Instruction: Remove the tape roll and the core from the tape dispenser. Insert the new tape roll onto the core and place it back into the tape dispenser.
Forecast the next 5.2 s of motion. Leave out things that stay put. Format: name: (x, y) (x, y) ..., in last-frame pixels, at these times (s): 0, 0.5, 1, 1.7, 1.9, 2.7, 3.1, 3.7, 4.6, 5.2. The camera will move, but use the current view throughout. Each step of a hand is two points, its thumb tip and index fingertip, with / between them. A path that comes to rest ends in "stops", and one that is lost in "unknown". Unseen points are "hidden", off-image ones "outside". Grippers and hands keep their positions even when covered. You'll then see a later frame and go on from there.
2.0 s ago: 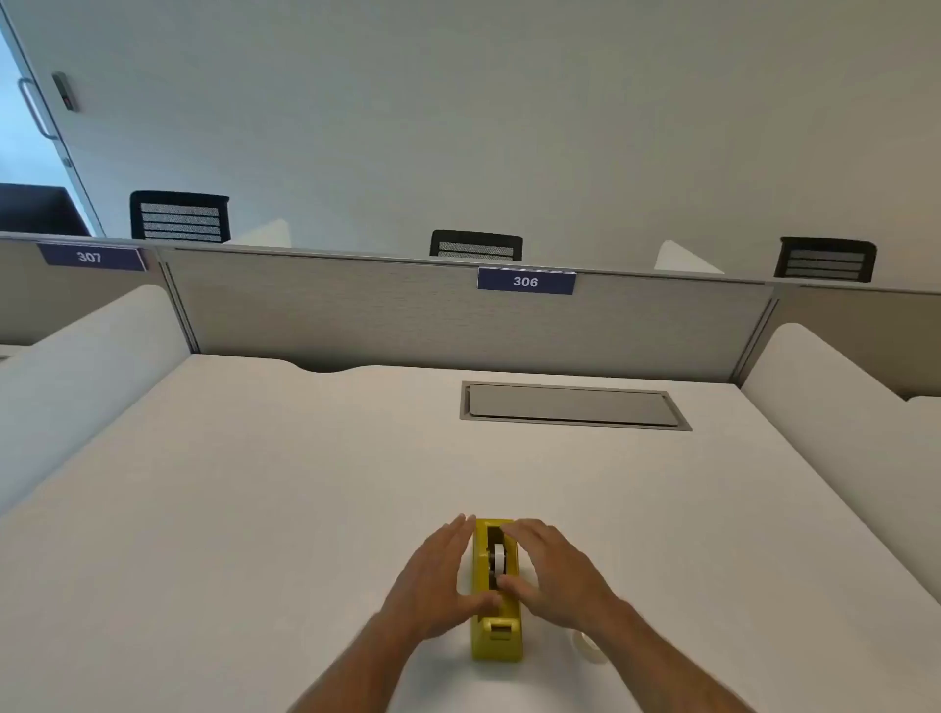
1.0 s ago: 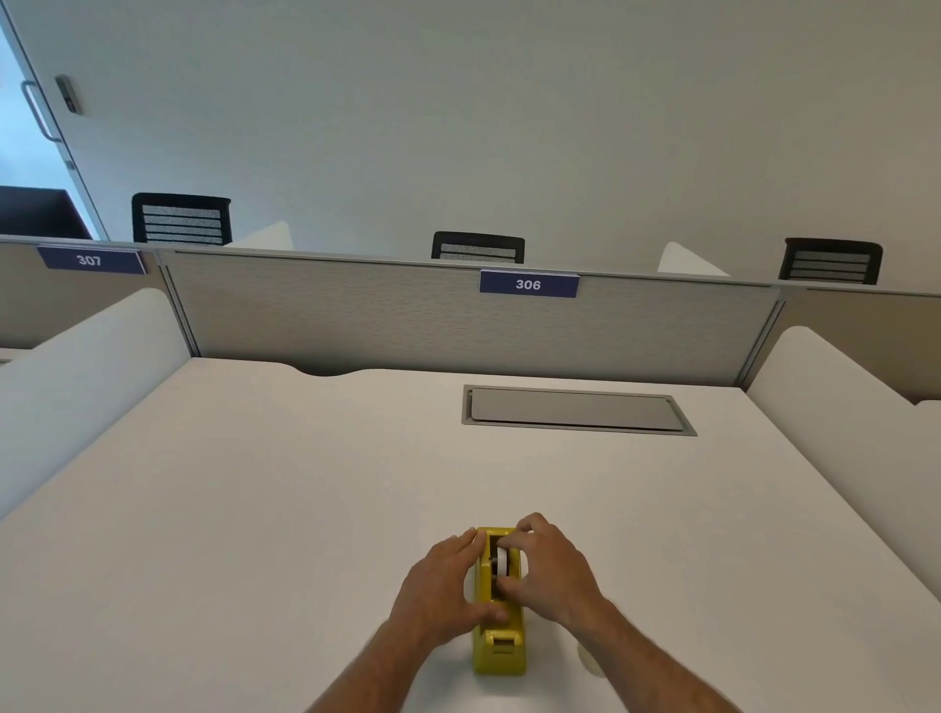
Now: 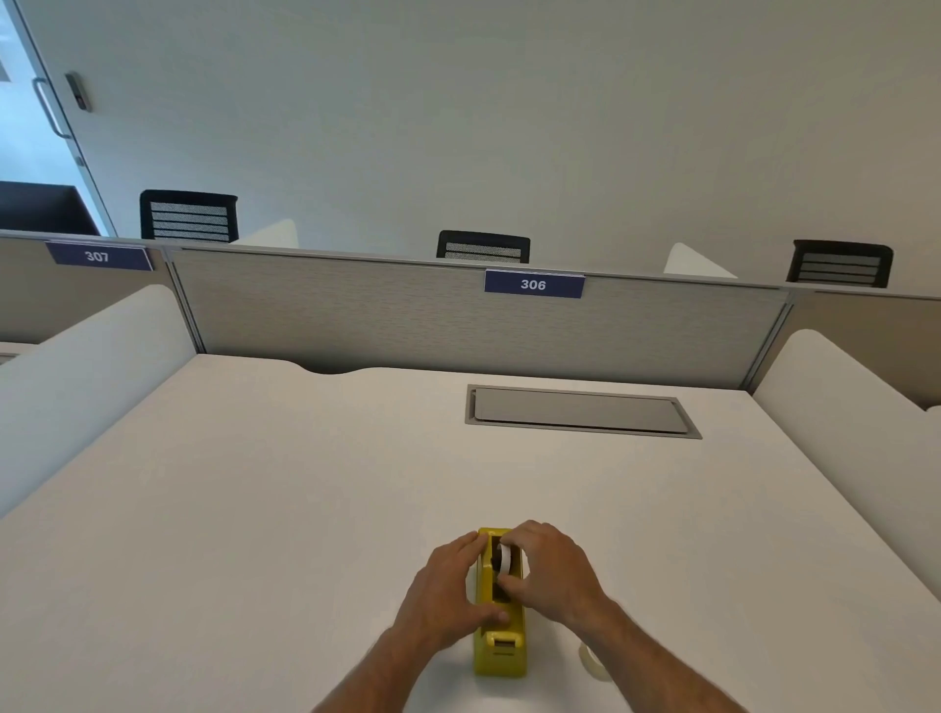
empty white tape roll: (504, 559) (502, 549) (506, 543) (505, 536) (499, 536) (527, 538) (522, 549) (560, 588) (563, 590) hidden
black dispenser core: (497, 560) (514, 550) (524, 544) (528, 539) (543, 548) (535, 544) (528, 547) (505, 544) (497, 534) (510, 550)
full clear tape roll: (594, 663) (594, 663) (594, 663) (594, 663) (594, 663) (594, 663) (594, 663) (594, 663) (569, 613) (555, 583)
left hand: (515, 608)/(484, 525) (517, 597)/(494, 522) (508, 566)/(515, 535) (503, 553)/(503, 532) (501, 552)/(497, 535) (531, 561)/(522, 518) (538, 563)/(535, 518) (514, 551)/(508, 509) (508, 551)/(500, 522) (511, 561)/(512, 535)
right hand: (493, 572)/(496, 541) (498, 562)/(494, 538) (497, 560)/(500, 540) (530, 542)/(523, 535) (543, 553)/(542, 547) (539, 545)/(530, 536) (534, 539)/(524, 538) (572, 587)/(564, 582) (566, 660)/(582, 612) (545, 603)/(549, 567)

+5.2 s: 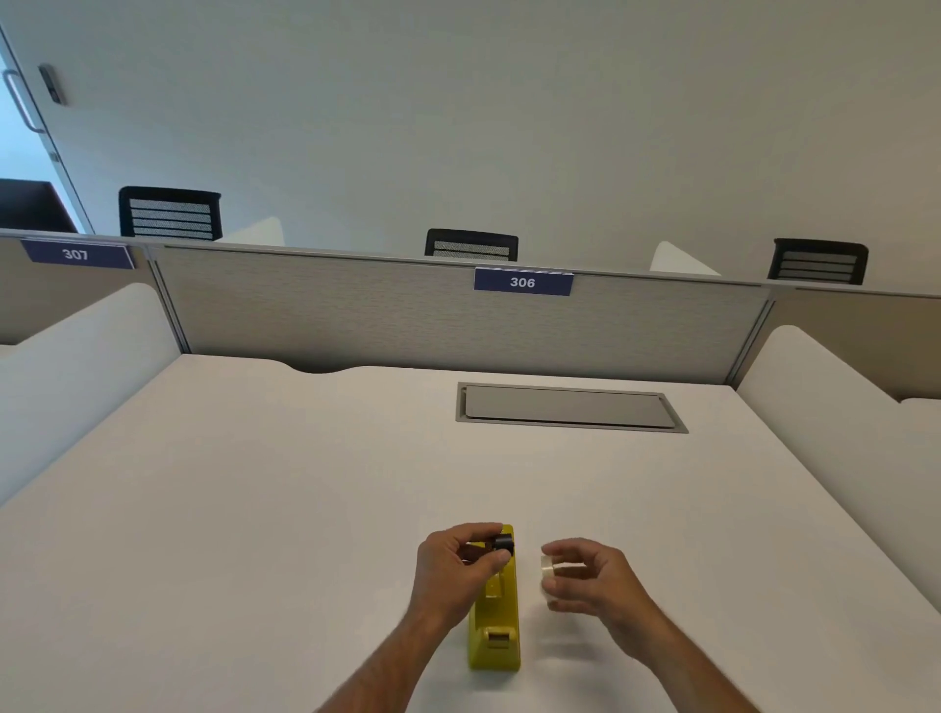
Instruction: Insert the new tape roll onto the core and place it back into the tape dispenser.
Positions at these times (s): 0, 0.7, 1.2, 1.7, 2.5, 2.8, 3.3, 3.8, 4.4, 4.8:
black dispenser core: (503, 544) (514, 554) (511, 550) (513, 552) (516, 556) (515, 557) (515, 560) (512, 564) (503, 562) (501, 556)
full clear tape roll: (548, 575) (528, 560) (524, 560) (528, 559) (515, 556) (514, 557) (513, 561) (509, 564) (501, 562) (497, 556)
left hand: (504, 556)/(505, 529) (516, 566)/(513, 537) (507, 564)/(513, 531) (525, 580)/(532, 542) (527, 569)/(525, 543) (516, 564)/(523, 542) (515, 573)/(514, 541) (516, 581)/(508, 547) (509, 580)/(507, 545) (515, 569)/(503, 539)
right hand: (538, 595)/(541, 561) (522, 586)/(522, 537) (512, 578)/(522, 541) (516, 561)/(512, 550) (525, 548)/(514, 545) (524, 548)/(514, 543) (520, 550)/(506, 552) (516, 552)/(504, 558) (506, 552)/(509, 549) (507, 559)/(510, 556)

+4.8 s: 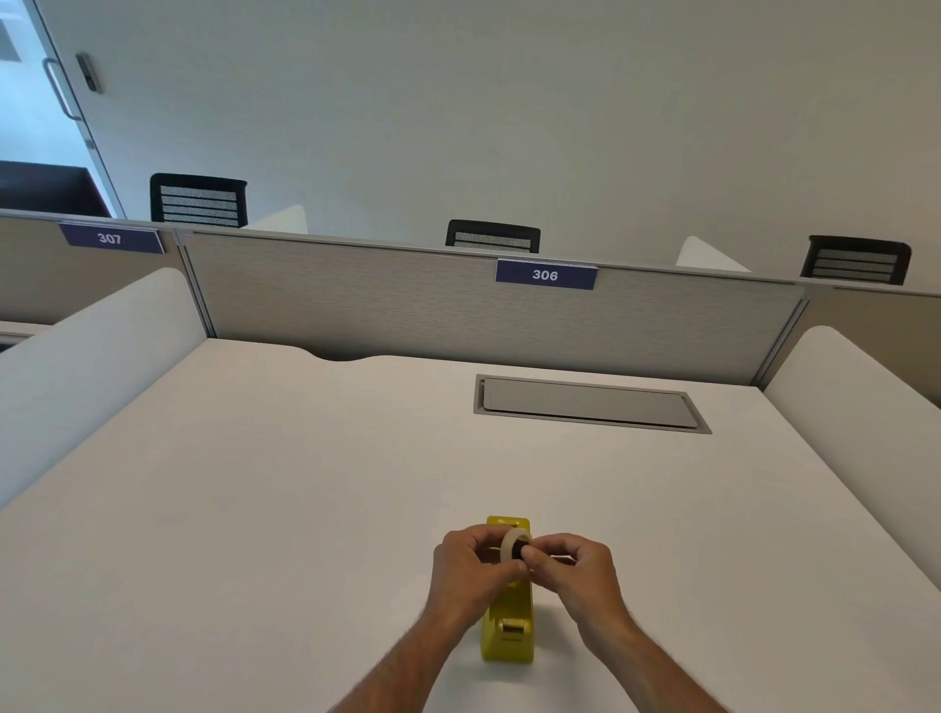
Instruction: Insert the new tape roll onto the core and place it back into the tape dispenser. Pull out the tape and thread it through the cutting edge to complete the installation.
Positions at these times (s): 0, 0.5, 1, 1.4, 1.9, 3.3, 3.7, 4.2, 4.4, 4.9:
left hand: (532, 564)/(520, 532) (499, 553)/(515, 531) (500, 554)/(499, 523) (500, 557)/(496, 520) (498, 559)/(498, 525) (521, 581)/(511, 535) stops
right hand: (523, 553)/(526, 551) (520, 549)/(515, 551) (520, 550)/(518, 550) (519, 548)/(516, 547) (521, 564)/(515, 558) (511, 545)/(504, 540) (511, 551)/(504, 547) stops

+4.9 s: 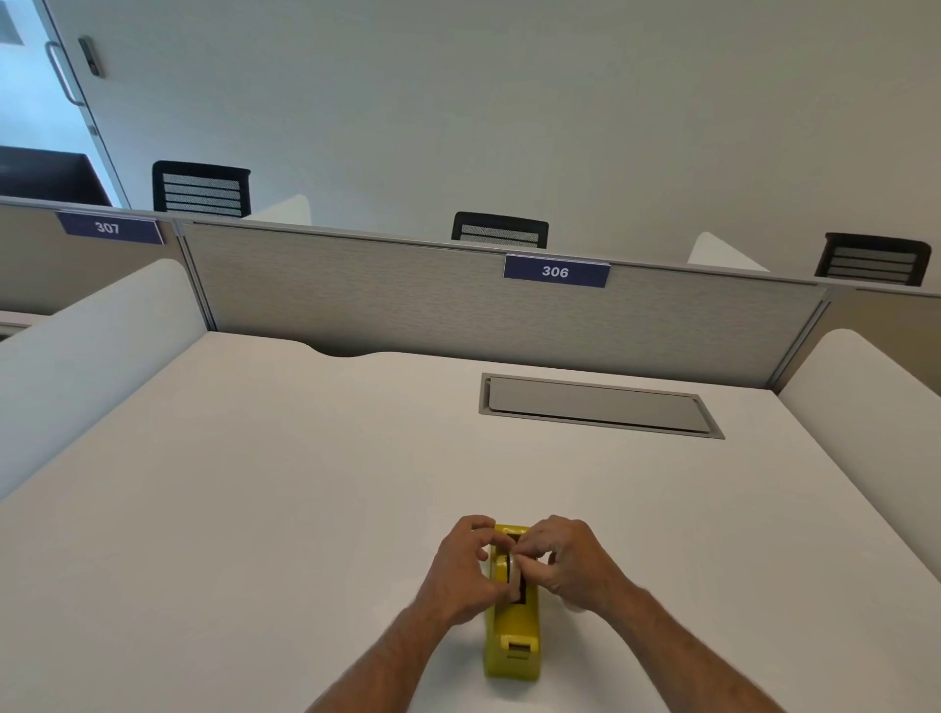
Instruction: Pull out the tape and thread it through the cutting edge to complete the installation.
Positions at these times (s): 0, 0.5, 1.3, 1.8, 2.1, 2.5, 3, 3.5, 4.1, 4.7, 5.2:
right hand: (516, 561)/(511, 561) (515, 557)/(512, 556) (514, 571)/(514, 559) (512, 568)/(509, 547) (513, 572)/(510, 557) (517, 562)/(511, 558) (511, 581)/(508, 555) (512, 569)/(508, 558) (510, 581)/(508, 559) (514, 562)/(506, 558) (511, 576)/(508, 555)

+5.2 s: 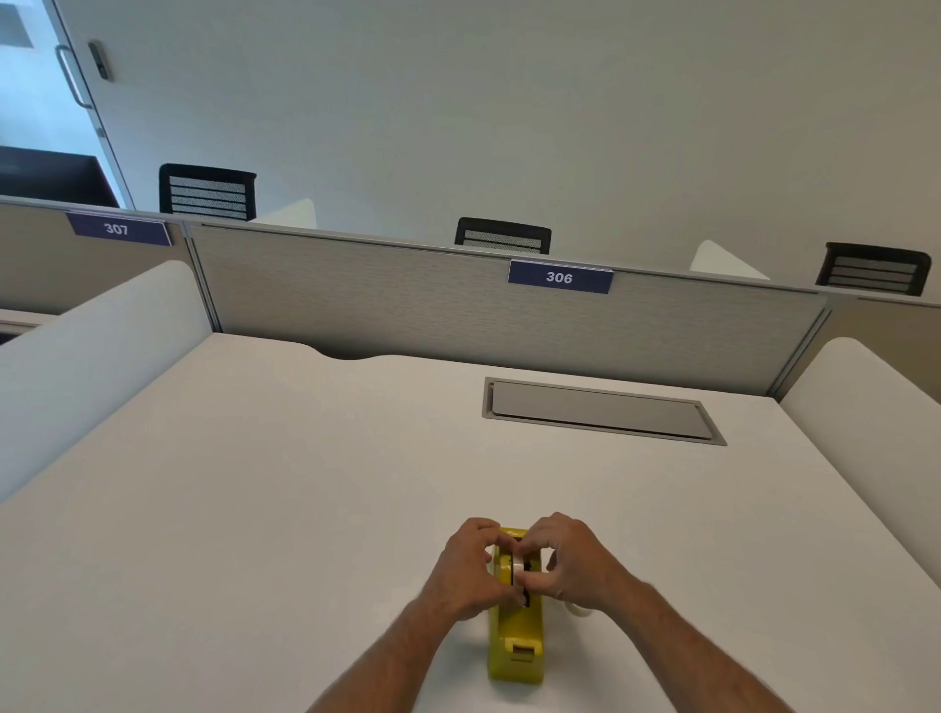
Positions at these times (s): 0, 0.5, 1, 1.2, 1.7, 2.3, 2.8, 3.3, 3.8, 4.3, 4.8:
right hand: (515, 579)/(512, 558) (519, 561)/(511, 558) (519, 559)/(512, 557) (516, 576)/(512, 558) (519, 572)/(514, 562) (520, 567)/(515, 560) (520, 566)/(513, 559) (520, 561)/(513, 556) (517, 575)/(511, 558) (520, 560)/(514, 555) (519, 569)/(512, 563)

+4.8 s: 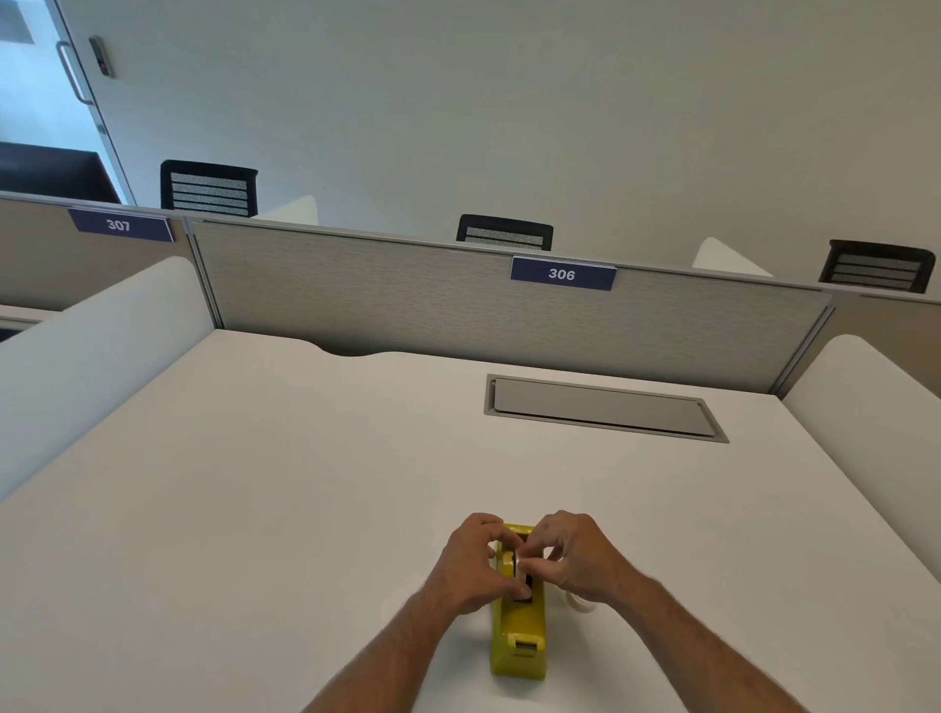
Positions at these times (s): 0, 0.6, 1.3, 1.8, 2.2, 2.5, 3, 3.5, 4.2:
left hand: (533, 594)/(522, 547) (534, 597)/(520, 545) (531, 598)/(518, 542) (523, 612)/(514, 525) (519, 614)/(510, 517) stops
right hand: (521, 565)/(515, 559) (518, 563)/(528, 563) (518, 534)/(524, 533) (521, 549)/(527, 546) (523, 582)/(532, 578) (519, 600)/(528, 591) (518, 625)/(526, 615) (518, 633)/(523, 623) (523, 688)/(532, 670)

